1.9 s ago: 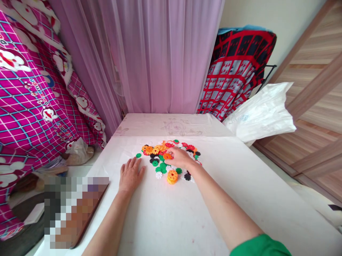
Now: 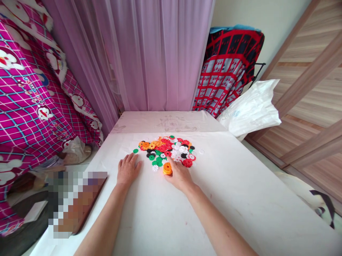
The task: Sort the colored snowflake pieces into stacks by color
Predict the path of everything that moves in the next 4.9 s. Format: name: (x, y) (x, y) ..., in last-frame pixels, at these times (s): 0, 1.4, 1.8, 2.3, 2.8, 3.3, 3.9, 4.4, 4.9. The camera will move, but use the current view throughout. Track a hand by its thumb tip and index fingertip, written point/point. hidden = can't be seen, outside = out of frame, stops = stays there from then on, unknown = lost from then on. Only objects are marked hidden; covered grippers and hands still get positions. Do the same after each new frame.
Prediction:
stack of orange snowflake pieces: (168, 169) (203, 143) stops
pile of mixed-color snowflake pieces: (167, 151) (167, 151) (167, 151) (167, 151) (165, 152) (159, 155) (160, 159) (163, 159) (165, 161)
left hand: (139, 162)/(137, 156) (138, 162)/(136, 157) (137, 163)/(135, 157) (138, 162)/(136, 156) (138, 162)/(136, 156) (140, 161)/(138, 155) (145, 147)/(143, 143) (166, 154)/(166, 150) (166, 176)/(163, 157)
right hand: (167, 174)/(167, 157) (201, 146)/(205, 137) (203, 147)/(207, 138) (194, 155)/(195, 151) (179, 147)/(180, 143) (156, 154)/(155, 148) (160, 141)/(160, 136) (165, 153)/(162, 149) (166, 142)/(164, 138)

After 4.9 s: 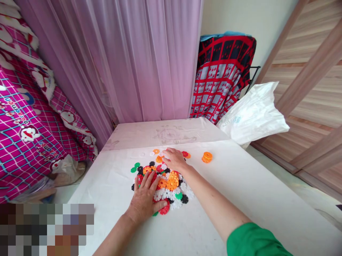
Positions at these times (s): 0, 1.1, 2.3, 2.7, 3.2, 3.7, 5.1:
pile of mixed-color snowflake pieces: (162, 184) (163, 180) (161, 179) (160, 175) stops
orange snowflake piece: hidden hidden hidden (158, 207) (167, 193) (167, 201) (167, 197)
left hand: (165, 202)/(160, 177) (161, 192)/(158, 174) (139, 182)/(140, 174) (133, 180)/(133, 174) (135, 180)/(135, 174) (136, 181)/(137, 175) (137, 181)/(138, 176)
right hand: (163, 158)/(162, 153) (177, 171)/(172, 166) (184, 177)/(181, 174) (165, 204)/(163, 207) (171, 193)/(169, 190) (173, 197)/(172, 198) (180, 176)/(182, 169)

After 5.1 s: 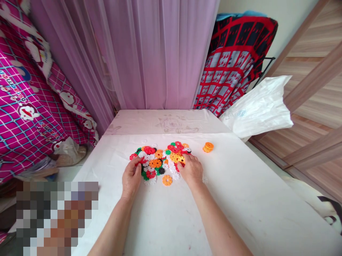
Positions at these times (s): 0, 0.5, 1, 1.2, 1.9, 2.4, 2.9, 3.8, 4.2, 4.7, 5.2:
orange snowflake piece: (181, 159) (181, 159) (171, 177) (168, 178) stops
right hand: (181, 162)/(183, 156) (182, 161)/(184, 156) (172, 179)/(172, 172) (170, 182)/(169, 175) (169, 183)/(167, 178) (168, 184)/(167, 181) stops

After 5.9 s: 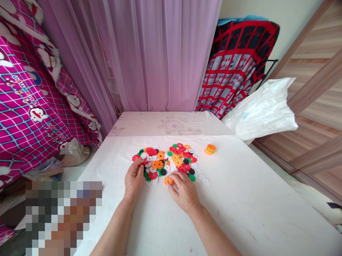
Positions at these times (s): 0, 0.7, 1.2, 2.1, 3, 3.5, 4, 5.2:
orange snowflake piece: (178, 161) (177, 161) (177, 161) (169, 181) (169, 181) (169, 181) (169, 181) hidden
orange snowflake piece: hidden hidden hidden (176, 157) (175, 157) (176, 157) (179, 173) (169, 181)
right hand: (171, 181)/(169, 179) (177, 164)/(179, 160) (177, 164)/(177, 160) (170, 183)/(167, 179) (176, 163)/(176, 160) (176, 159)/(177, 157) (181, 172)/(180, 169) (168, 184)/(168, 174)

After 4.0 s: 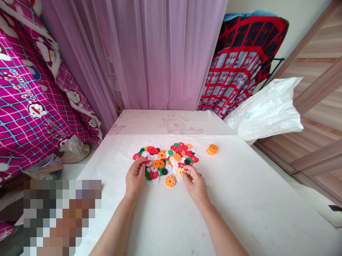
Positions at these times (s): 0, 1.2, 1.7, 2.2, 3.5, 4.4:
orange snowflake piece: (181, 173) (170, 181) (170, 181) (170, 180) (171, 181) hidden
orange snowflake piece: (177, 156) (177, 156) (177, 156) (177, 156) (177, 158) (171, 180)
right hand: (183, 172)/(181, 169) (169, 184)/(169, 174) (169, 184)/(168, 176) (169, 184)/(169, 175) (176, 159)/(178, 152) (173, 185)/(171, 172)

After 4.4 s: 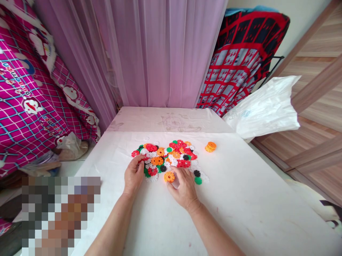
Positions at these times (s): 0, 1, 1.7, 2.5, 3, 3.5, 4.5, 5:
orange snowflake piece: (176, 155) (176, 155) (176, 155) (176, 155) (172, 173) (169, 176) stops
right hand: (171, 181)/(170, 169) (171, 182)/(169, 170) (171, 179)/(169, 169) (177, 158)/(177, 154) (174, 176)/(175, 170) (172, 181)/(171, 175) (172, 181)/(171, 175) (172, 161)/(169, 161)

